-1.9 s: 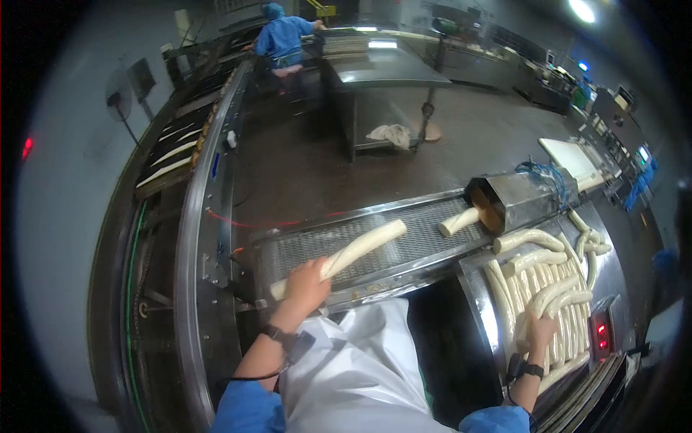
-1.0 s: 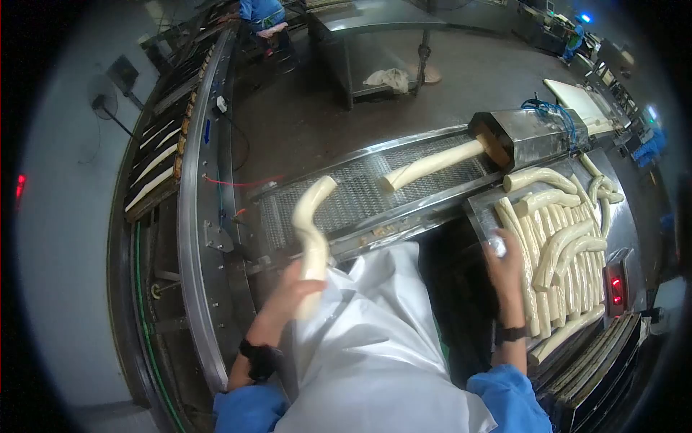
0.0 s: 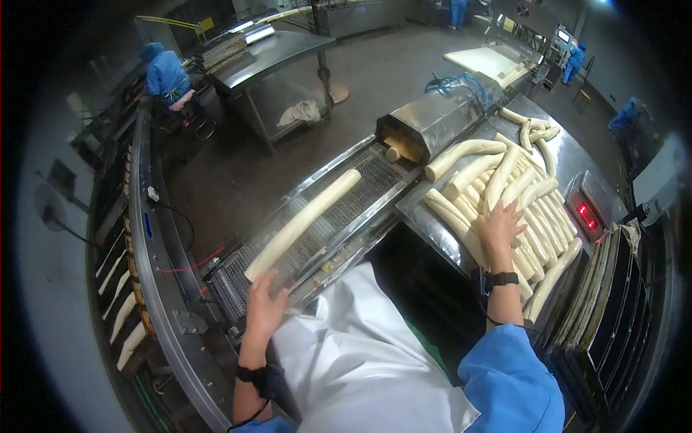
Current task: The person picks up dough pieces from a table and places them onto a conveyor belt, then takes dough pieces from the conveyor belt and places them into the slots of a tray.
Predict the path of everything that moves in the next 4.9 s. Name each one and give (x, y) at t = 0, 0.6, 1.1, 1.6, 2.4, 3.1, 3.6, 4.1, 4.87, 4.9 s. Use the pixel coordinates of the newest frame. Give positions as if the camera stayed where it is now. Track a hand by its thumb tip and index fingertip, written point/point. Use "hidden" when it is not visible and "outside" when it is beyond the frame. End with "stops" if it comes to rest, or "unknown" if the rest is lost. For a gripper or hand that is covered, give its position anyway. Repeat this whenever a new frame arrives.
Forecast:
long pale dough log: (502, 180) (493, 190) (493, 190) (493, 190) (493, 190) (493, 190) (493, 190) (471, 242) (138, 380) (138, 380)
long pale dough log: (303, 222) (259, 257) (245, 283) (239, 312) (87, 263) (120, 332) (120, 332) (143, 389) (165, 430) outside
long pale dough log: (393, 155) (393, 155) (393, 155) (393, 155) (393, 155) (272, 259) (122, 321) (156, 405) stops
long pale dough log: (516, 189) (516, 189) (516, 189) (516, 189) (516, 189) (516, 189) (516, 189) (502, 217) (126, 344) (126, 344)
left hand: (283, 292)/(272, 270) (267, 292)/(252, 276) (245, 321)/(229, 308) (272, 328)/(269, 323) (87, 255)/(91, 247) (266, 283)/(256, 267) (112, 301)/(116, 289) (133, 360)/(132, 358) (177, 413)/(163, 412) (177, 413)/(165, 413)
right hand: (483, 219)/(504, 201) (481, 235)/(501, 221) (483, 227)/(499, 206) (480, 216)/(499, 208) (485, 226)/(500, 212) (480, 230)/(497, 217) (484, 227)/(498, 210) (475, 190)/(469, 180) (203, 272)/(192, 262) (222, 274)/(213, 264)

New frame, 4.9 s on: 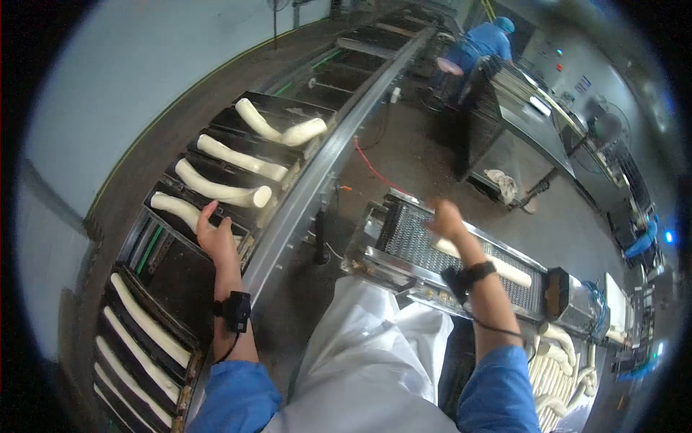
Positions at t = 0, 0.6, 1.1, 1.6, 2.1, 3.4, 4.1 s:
long pale dough log: (189, 215) (166, 254) (166, 254) (166, 254) (166, 254) hidden hidden
long pale dough log: (220, 192) (220, 192) (162, 260) (158, 302) (158, 302) hidden hidden
long pale dough log: (279, 132) (279, 132) (279, 132) (199, 226) (179, 262) hidden hidden
long pale dough log: (484, 263) (464, 194) (226, 178) (226, 178) (226, 178) hidden hidden
long pale dough log: hidden hidden hidden (522, 277) (512, 272) (551, 395) (560, 385)
left hand: (226, 221)/(215, 204) (211, 255)/(198, 237) (196, 276)/(186, 253) (235, 224)/(227, 210) (186, 255)/(170, 250) (317, 212)/(325, 204) (309, 219)/(314, 213)
right hand: (428, 221)/(427, 206) (459, 159)/(465, 148) (403, 145)/(400, 103) (460, 266)/(466, 245) (472, 265)/(481, 245) (529, 425)/(525, 430) (540, 390)/(544, 396)

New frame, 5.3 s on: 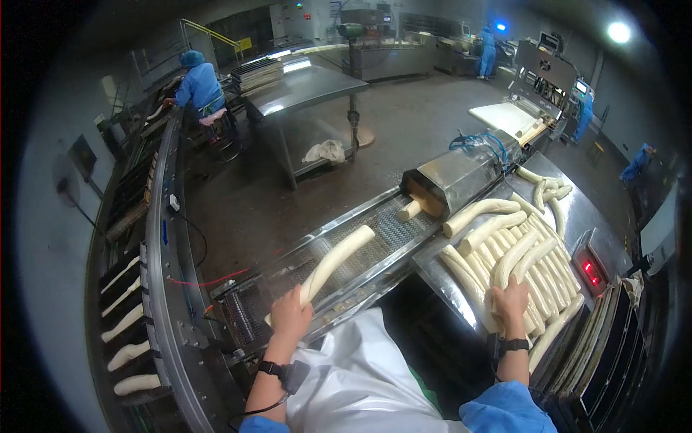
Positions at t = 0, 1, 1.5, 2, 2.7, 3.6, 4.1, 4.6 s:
long pale dough log: (533, 258) (533, 258) (533, 258) (533, 258) (533, 258) (409, 308) (195, 340) (116, 355)
long pale dough log: (511, 260) (511, 260) (511, 260) (511, 260) (511, 260) (385, 313) (185, 348) outside
long pale dough log: (324, 267) (272, 312) (459, 248) (511, 241) (502, 248) (489, 285) (165, 365) (127, 410)
long pale dough log: (411, 210) (411, 210) (411, 210) (411, 210) (304, 289) (114, 386) (120, 425) outside
left hand: (309, 306)/(298, 287) (298, 359)/(289, 342) (363, 367)/(365, 341) (290, 313)/(284, 291) (292, 312)/(283, 299) (120, 359)/(121, 358) (138, 390)/(133, 387) (154, 427)/(146, 426)
right hand: (496, 290)/(512, 277) (403, 325)/(402, 311) (445, 269)/(448, 242) (491, 277)/(508, 267) (491, 281)/(498, 279) (500, 266)/(496, 259) (276, 220)/(271, 184) (180, 304)/(163, 293)

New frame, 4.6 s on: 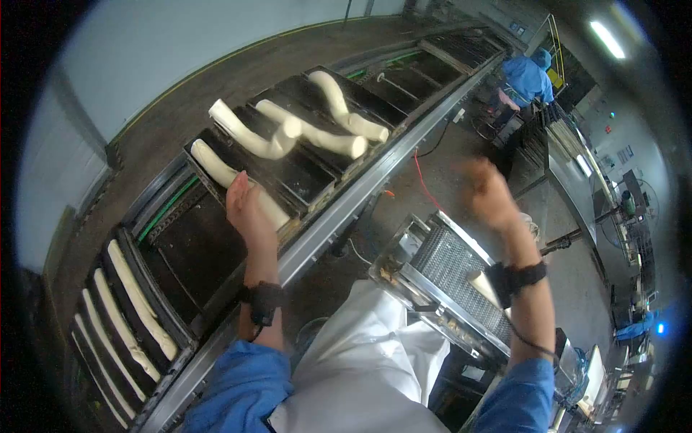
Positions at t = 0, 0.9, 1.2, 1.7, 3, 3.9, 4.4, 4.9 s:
long pale dough log: (344, 111) (344, 111) (277, 173) (250, 191) hidden hidden hidden hidden
long pale dough log: (255, 137) (223, 202) (203, 210) (203, 210) hidden hidden hidden hidden
long pale dough log: (238, 184) (202, 224) (202, 224) (202, 224) hidden hidden hidden hidden
long pale dough log: (487, 290) (495, 174) (341, 155) (341, 155) hidden hidden hidden hidden
long pale dough log: hidden hidden hidden (525, 327) outside (410, 360) stops
long pale dough log: hidden hidden hidden hidden (566, 350) (566, 350) (563, 341) (560, 331)
left hand: (256, 186)/(244, 171) (235, 189)/(227, 187) (288, 175)/(279, 161) (276, 197)/(272, 185) (222, 197)/(229, 178) (480, 282)/(490, 281) (511, 314)/(524, 301) (497, 302)/(514, 294)
right hand: (465, 198)/(462, 171) (547, 165)/(537, 150) (495, 185)/(496, 150) (501, 325)/(513, 304) outside outside/(508, 426) stops

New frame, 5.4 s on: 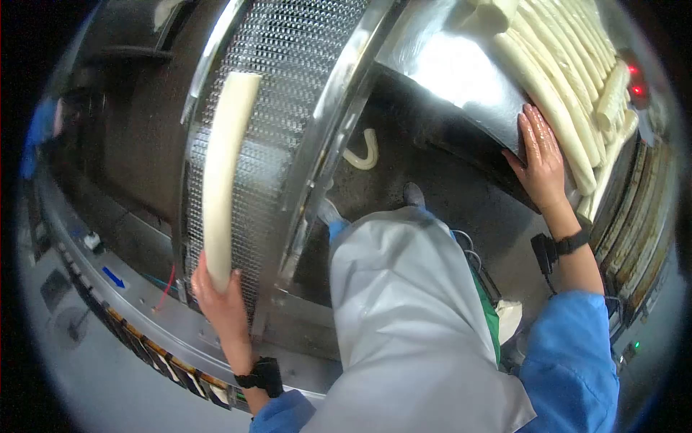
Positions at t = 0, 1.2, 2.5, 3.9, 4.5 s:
long pale dough log: (365, 157) (362, 158) hidden outside (202, 397)
long pale dough log: (222, 179) (105, 230) (165, 217) outside (296, 384)
long pale dough log: hidden hidden (234, 164) (242, 416) (267, 369)
long pale dough log: (495, 13) hidden outside outside (228, 379)
left hand: (232, 276)/(203, 253) (231, 357)/(227, 362) (214, 321)/(196, 310) outside (291, 407)/(288, 416)
right hand: (515, 152)/(521, 113) (365, 157)/(364, 154) unknown

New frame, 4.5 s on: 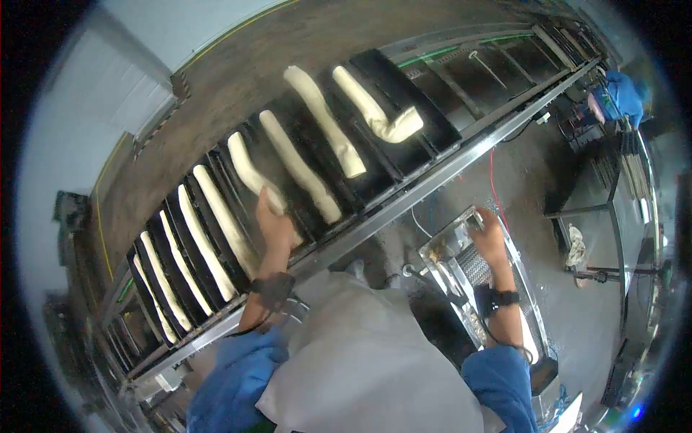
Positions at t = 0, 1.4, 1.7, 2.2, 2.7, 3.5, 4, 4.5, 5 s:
long pale dough log: (376, 114) (369, 135) (376, 134) (416, 119) (432, 114) (422, 122) (381, 141) (426, 140) (426, 140)
long pale dough log: (255, 176) (258, 208) (258, 208) (258, 208) (258, 208) (258, 208) (258, 208) (258, 208) hidden
long pale dough log: (527, 338) (397, 114) (378, 111) (458, 101) stops
long pale dough log: hidden hidden hidden hidden hidden hidden (498, 189) (491, 190) (564, 249)
left hand: (283, 212)/(265, 188) (373, 164)/(360, 147) (375, 167)/(370, 148) (423, 148)/(413, 134) (435, 146)/(427, 133) (402, 124)/(391, 113) (341, 104)/(335, 101) (377, 120)/(375, 110) (508, 184)/(511, 175)
right hand: (471, 231)/(478, 208) (424, 135)/(426, 122) (404, 161)/(395, 146) (432, 124)/(427, 114) (440, 124)/(436, 123) (489, 142)/(489, 139) (502, 182)/(502, 183) (497, 187)/(498, 182) (568, 250)/(570, 246)

